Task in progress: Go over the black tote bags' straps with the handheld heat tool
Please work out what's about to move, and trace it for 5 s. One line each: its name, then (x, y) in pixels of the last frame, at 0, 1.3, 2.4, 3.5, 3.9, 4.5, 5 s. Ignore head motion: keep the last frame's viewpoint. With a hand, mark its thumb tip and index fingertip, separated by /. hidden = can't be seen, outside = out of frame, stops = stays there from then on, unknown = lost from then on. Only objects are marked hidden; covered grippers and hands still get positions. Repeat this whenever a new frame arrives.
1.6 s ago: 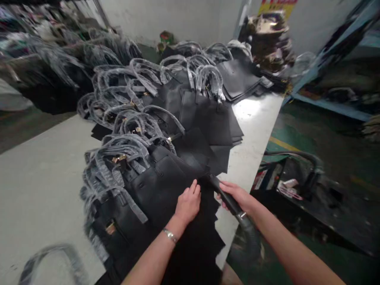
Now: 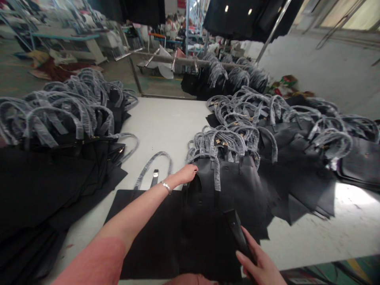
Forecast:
black handheld heat tool with hose: hidden (227, 221) (233, 218) (277, 231) (278, 239) (252, 225) (241, 210)
black tote bag panel with wrapped handle: (214, 230) (207, 236) (206, 238) (207, 212) (172, 188) (208, 222) (205, 221)
left hand: (195, 175)/(198, 176) (204, 216)/(201, 210) (198, 209)/(196, 199) (198, 184)/(197, 184) (206, 155)/(191, 153) (212, 216)/(218, 212) (212, 222)/(219, 216)

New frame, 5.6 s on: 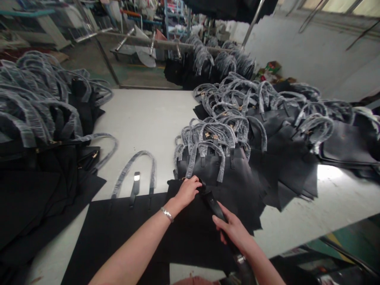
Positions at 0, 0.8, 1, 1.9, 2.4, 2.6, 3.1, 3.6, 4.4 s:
black handheld heat tool with hose: (217, 212) (219, 214) (205, 219) (195, 210) (201, 209) (215, 213) (229, 219) (228, 209) (223, 203)
black tote bag panel with wrapped handle: (199, 223) (197, 227) (196, 229) (202, 232) (198, 234) (169, 238) (109, 229) stops
black tote bag panel with wrapped handle: (214, 204) (214, 204) (214, 204) (214, 204) (214, 204) (214, 204) (214, 204) (221, 207) (218, 219)
left hand: (198, 191)/(204, 189) (177, 190)/(173, 182) (179, 195)/(177, 192) (184, 201)/(183, 195) (181, 202)/(181, 197) (158, 201)/(160, 191) (138, 191)/(137, 187) (201, 213)/(197, 215) (200, 210)/(205, 199)
right hand: (213, 214)/(215, 201) (214, 219)/(219, 204) (202, 226)/(205, 208) (192, 216)/(198, 198) (196, 223)/(204, 203) (208, 227)/(217, 205) (225, 226)/(230, 209) (226, 216)/(229, 201) (218, 196)/(219, 189)

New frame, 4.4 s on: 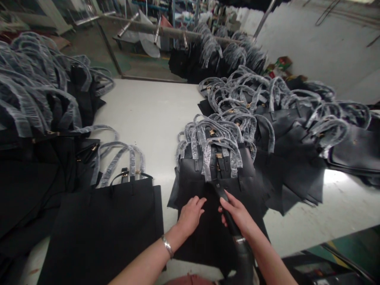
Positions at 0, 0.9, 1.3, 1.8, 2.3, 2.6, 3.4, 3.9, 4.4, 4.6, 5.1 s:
black handheld heat tool with hose: (226, 206) (242, 209) (261, 207) (262, 207) (276, 208) (285, 207) (209, 210) (216, 203) (209, 210) stops
left hand: (201, 210)/(207, 200) (200, 209)/(209, 196) (200, 210)/(209, 197) (200, 210)/(209, 197) (200, 209)/(209, 197) (200, 209)/(209, 197) (200, 228)/(207, 217) (192, 205)/(197, 200) (194, 184)/(193, 188) (195, 184)/(193, 185) (192, 203)/(191, 201)
right hand: (221, 199)/(221, 190) (239, 205)/(237, 199) (256, 201)/(254, 196) (260, 193)/(258, 193) (269, 193)/(268, 196) (279, 195)/(278, 197) (204, 213)/(205, 198) (213, 207)/(217, 192) (207, 214)/(209, 199) stops

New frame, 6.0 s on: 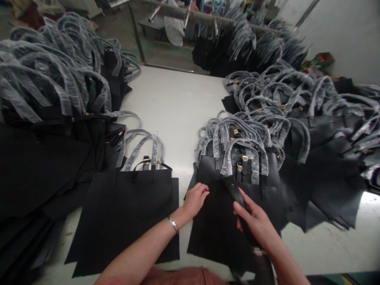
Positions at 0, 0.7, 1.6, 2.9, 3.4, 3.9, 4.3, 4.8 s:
black handheld heat tool with hose: (237, 198) (228, 205) (222, 207) (226, 198) (234, 206) (259, 212) (271, 227) (269, 228)
black tote bag panel with wrapped handle: (237, 222) (237, 222) (237, 222) (245, 226) (246, 228) (249, 230) (243, 235) (247, 238)
left hand: (208, 191)/(210, 191) (204, 165)/(206, 171) (202, 181)/(207, 185) (219, 205)/(218, 192) (220, 208)/(219, 193) (233, 179)/(238, 174) (243, 176)/(243, 167) (235, 176)/(240, 177)
right hand: (234, 201)/(236, 188) (226, 208)/(227, 196) (219, 212)/(221, 197) (227, 203)/(226, 189) (230, 209)/(228, 194) (262, 217)/(258, 203) (274, 235)/(269, 220) (274, 237)/(268, 219)

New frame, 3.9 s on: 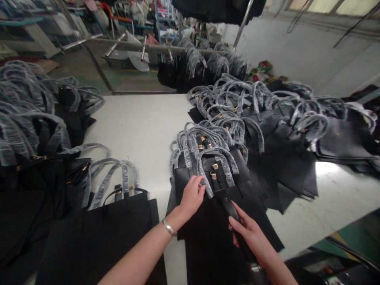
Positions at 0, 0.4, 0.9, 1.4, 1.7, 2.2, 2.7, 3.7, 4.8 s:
black handheld heat tool with hose: (229, 210) (245, 220) (242, 222) (230, 230) (233, 230) (244, 240) (240, 234) (243, 227) (241, 233)
black tote bag panel with wrapped handle: (229, 231) (231, 237) (233, 240) (237, 245) (236, 244) (234, 248) (234, 245) (230, 243) (228, 243)
left hand: (203, 185)/(206, 179) (215, 179)/(214, 170) (207, 181)/(212, 180) (212, 213)/(213, 215) (212, 215)/(214, 216) (219, 224)/(218, 218) (216, 226)/(218, 226) (208, 181)/(207, 181) (215, 220)/(221, 225)
right hand: (229, 215)/(230, 201) (245, 228)/(244, 214) (245, 230)/(243, 214) (237, 242)/(225, 220) (239, 236)/(226, 218) (249, 249)/(238, 226) (244, 238)/(235, 221) (245, 236)/(242, 218) (248, 249)/(240, 227)

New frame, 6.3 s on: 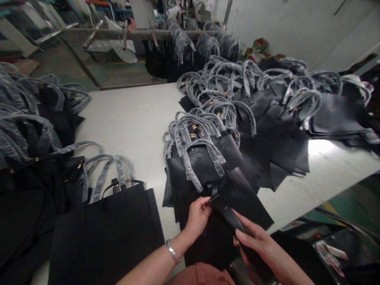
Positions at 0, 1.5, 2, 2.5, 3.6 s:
black handheld heat tool with hose: (233, 221) (255, 221) (267, 214) (234, 206) (203, 188)
black tote bag panel with wrapped handle: (221, 223) (185, 219) (203, 219) (197, 217) (194, 215)
left hand: (212, 205)/(215, 202) (161, 178)/(177, 162) (221, 159)/(217, 168) (207, 206)/(212, 200) (209, 208)/(212, 207)
right hand: (232, 223)/(226, 207) (255, 224)/(255, 211) (266, 218)/(267, 206) (233, 208)/(231, 196) (199, 188)/(198, 181)

